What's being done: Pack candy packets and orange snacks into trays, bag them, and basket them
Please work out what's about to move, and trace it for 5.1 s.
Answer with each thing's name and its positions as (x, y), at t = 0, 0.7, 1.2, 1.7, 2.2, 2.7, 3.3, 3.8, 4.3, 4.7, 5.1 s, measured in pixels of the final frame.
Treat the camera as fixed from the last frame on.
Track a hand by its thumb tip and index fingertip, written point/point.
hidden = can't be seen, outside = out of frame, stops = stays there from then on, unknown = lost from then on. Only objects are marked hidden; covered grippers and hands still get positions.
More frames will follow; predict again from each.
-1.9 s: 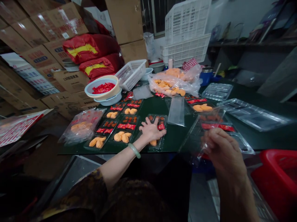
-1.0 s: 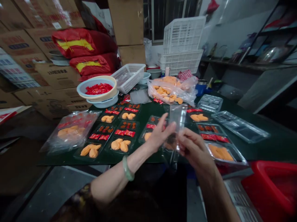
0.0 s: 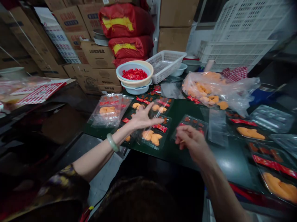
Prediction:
clear plastic tray lid: (152, 118) (160, 131) (157, 132) (158, 133) (166, 140) (174, 136) (180, 134) (208, 135) (207, 133) (189, 152) (188, 178)
clear tray of orange snacks and red candy: (155, 131) (155, 131) (157, 133) (158, 134) (166, 141) (174, 136) (180, 135) (208, 138) (206, 136) (188, 153) (187, 178)
clear plastic bag: (172, 91) (172, 91) (172, 91) (172, 91) (172, 91) (172, 91) (172, 91) (171, 89) (173, 88) (182, 113) (180, 121)
left hand: (163, 119)/(153, 101) (166, 126)/(157, 118) (156, 125)/(148, 118) (152, 123)/(151, 122) (159, 120)/(156, 120) (172, 108)/(168, 107) (175, 104)/(175, 106) (178, 98)/(179, 99) (180, 89)/(176, 92) (187, 122)/(182, 122) (193, 130)/(188, 133)
right hand: (177, 131)/(179, 131) (167, 137)/(166, 133) (167, 127)/(168, 129) (167, 129)/(170, 126) (172, 131)/(174, 127) (185, 122)/(184, 122) (186, 124)/(186, 119) (218, 133)/(216, 131) (216, 130)/(208, 127) (195, 138)/(187, 134) (196, 160)/(187, 149)

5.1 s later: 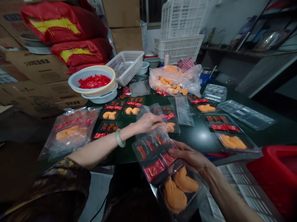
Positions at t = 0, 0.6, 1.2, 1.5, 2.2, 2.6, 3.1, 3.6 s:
clear plastic tray lid: (168, 171) (171, 168) (172, 168) (168, 166) (143, 166) (140, 145) (135, 140) (126, 133)
clear tray of orange snacks and red candy: (168, 171) (171, 168) (172, 168) (168, 165) (140, 167) (138, 146) (133, 142) (124, 135)
clear plastic bag: (152, 118) (158, 115) (165, 125) (162, 128) (141, 160) (139, 145) (135, 140) (126, 133)
left hand: (163, 123)/(161, 127) (165, 137)/(168, 138) (150, 132)/(152, 131) (147, 148)/(154, 146) (132, 172)/(136, 173) (134, 151)/(139, 156) (127, 157)/(128, 165) (123, 168)/(126, 176)
right hand: (169, 151)/(162, 144) (174, 153)/(173, 132) (179, 155)/(180, 138) (177, 153)/(179, 142) (167, 212)/(166, 202) (152, 168)/(153, 158) (142, 162)/(145, 161) (133, 160)/(127, 162)

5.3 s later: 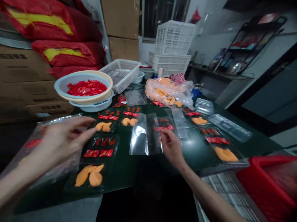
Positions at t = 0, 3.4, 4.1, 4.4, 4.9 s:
clear tray of orange snacks and red candy: (164, 131) (208, 182) (206, 211) (201, 204) (191, 197)
clear plastic bag: (143, 134) (158, 139) (167, 137) (166, 135) (169, 140)
right hand: (162, 135)/(159, 132) (213, 169)/(207, 160) (207, 192)/(197, 184) (204, 186)/(195, 180) (197, 179)/(189, 171)

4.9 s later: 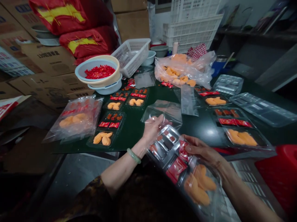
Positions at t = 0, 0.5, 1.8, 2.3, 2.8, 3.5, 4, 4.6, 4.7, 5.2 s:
clear tray of orange snacks and red candy: (183, 168) (190, 167) (189, 165) (181, 165) (170, 157) (157, 158) (155, 124) (153, 123) (153, 123) (153, 126)
clear plastic bag: (162, 114) (166, 117) (164, 118) (165, 121) (159, 124) (157, 151) (156, 123) (154, 124) (153, 124) (153, 128)
left hand: (164, 116)/(160, 125) (173, 123)/(168, 131) (160, 127)/(157, 119) (153, 131)/(156, 128) (149, 143)/(153, 143) (150, 154)/(153, 157) (160, 135)/(162, 143) (148, 135)/(147, 148) (149, 136)/(148, 149) (141, 125)/(138, 128)
right hand: (185, 150)/(181, 144) (194, 151)/(191, 146) (193, 151)/(186, 136) (189, 150)/(186, 136) (179, 146)/(181, 137) (182, 198)/(178, 168) unknown

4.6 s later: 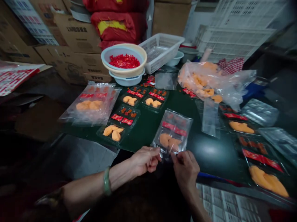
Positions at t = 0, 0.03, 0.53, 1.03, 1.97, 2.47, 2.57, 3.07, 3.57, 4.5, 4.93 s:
clear tray of orange snacks and red candy: (173, 133) (172, 132) (172, 135) (132, 104) (87, 96) (93, 96) stops
clear plastic bag: (172, 134) (171, 134) (170, 137) (134, 108) (86, 101) (91, 100) stops
folded clear plastic bag: (211, 117) (211, 117) (211, 117) (211, 117) (211, 117) (212, 112) (215, 114) (187, 116) (193, 126) (175, 131) (171, 124)
left hand: (165, 146)/(160, 159) (166, 147)/(161, 160) (160, 132)/(153, 132) (117, 116)/(118, 110) (85, 94)/(85, 87) unknown
right hand: (174, 152)/(177, 160) (174, 152)/(177, 161) (174, 156)/(180, 169) (146, 136)/(144, 140) unknown

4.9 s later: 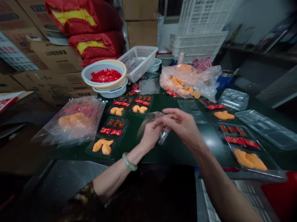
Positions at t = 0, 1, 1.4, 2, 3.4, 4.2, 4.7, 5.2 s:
folded clear plastic bag: (155, 126) (162, 131) (166, 129) (162, 126) (165, 128) (157, 143) stops
clear plastic tray lid: (191, 110) (191, 110) (191, 110) (191, 110) (191, 110) (188, 108) (154, 86) (141, 105)
left hand: (166, 128)/(168, 124) (148, 140)/(145, 130) (166, 153)/(169, 141) (169, 146)/(159, 144) (161, 132)/(160, 135) (153, 162)/(154, 160) (143, 164)/(145, 165) (150, 164)/(145, 164)
right hand: (170, 116)/(170, 115) (169, 122)/(174, 114) (169, 122)/(175, 115) (179, 119)/(189, 114) (175, 148)/(173, 136) (184, 115)/(184, 117) (161, 93)/(167, 90) (149, 105)/(151, 105)

